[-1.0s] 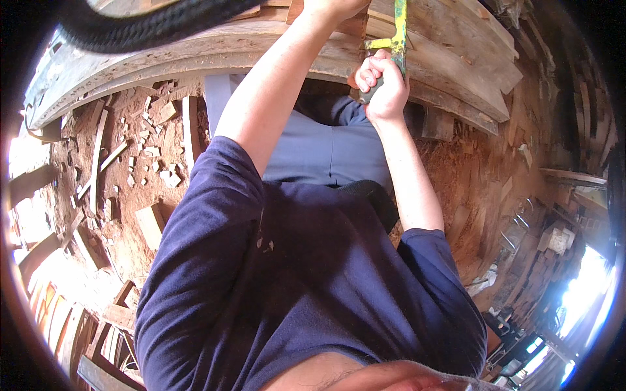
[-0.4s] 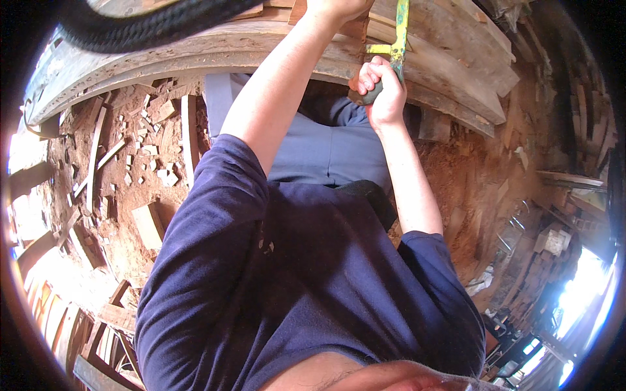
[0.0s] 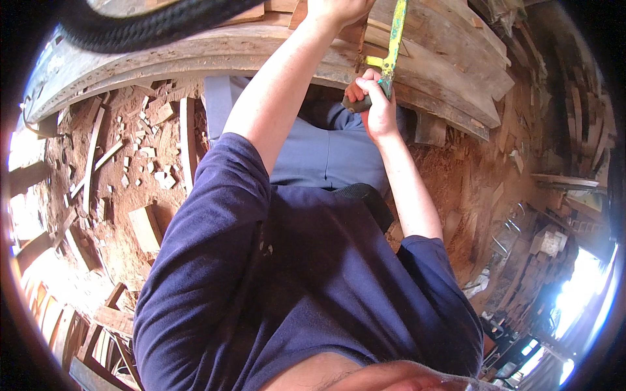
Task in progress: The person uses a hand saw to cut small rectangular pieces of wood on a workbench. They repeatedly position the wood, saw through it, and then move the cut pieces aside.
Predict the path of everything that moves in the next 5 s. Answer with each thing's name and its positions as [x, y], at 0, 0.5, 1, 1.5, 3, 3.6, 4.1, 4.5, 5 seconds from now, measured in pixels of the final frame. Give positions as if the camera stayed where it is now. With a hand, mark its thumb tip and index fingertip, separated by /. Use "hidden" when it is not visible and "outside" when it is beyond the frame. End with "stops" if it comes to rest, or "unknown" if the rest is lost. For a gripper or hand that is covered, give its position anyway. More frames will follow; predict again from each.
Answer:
yellow-green hand saw: [388, 61] [405, 69] [465, 33] [433, 28] [431, 34] stops
narrow flat wooden strip: hidden hidden hidden hidden hidden hidden outside outside [281, 14]
left hand: outside outside outside outside [374, 24]/[366, 17] [366, 12]/[360, 7] outside outside [277, 20]/[273, 6]
right hand: [359, 80]/[367, 92] [388, 94]/[390, 100] [441, 37]/[445, 56] [420, 39]/[429, 52] [420, 44]/[426, 52] stops

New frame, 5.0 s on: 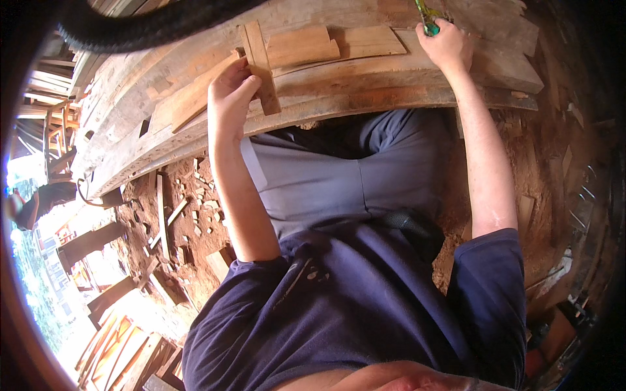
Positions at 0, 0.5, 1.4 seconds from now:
narrow flat wooden strip: [260, 67] [226, 78] [198, 77]
left hand: [257, 78]/[251, 62] [233, 85]/[192, 72] [175, 68]/[147, 64]

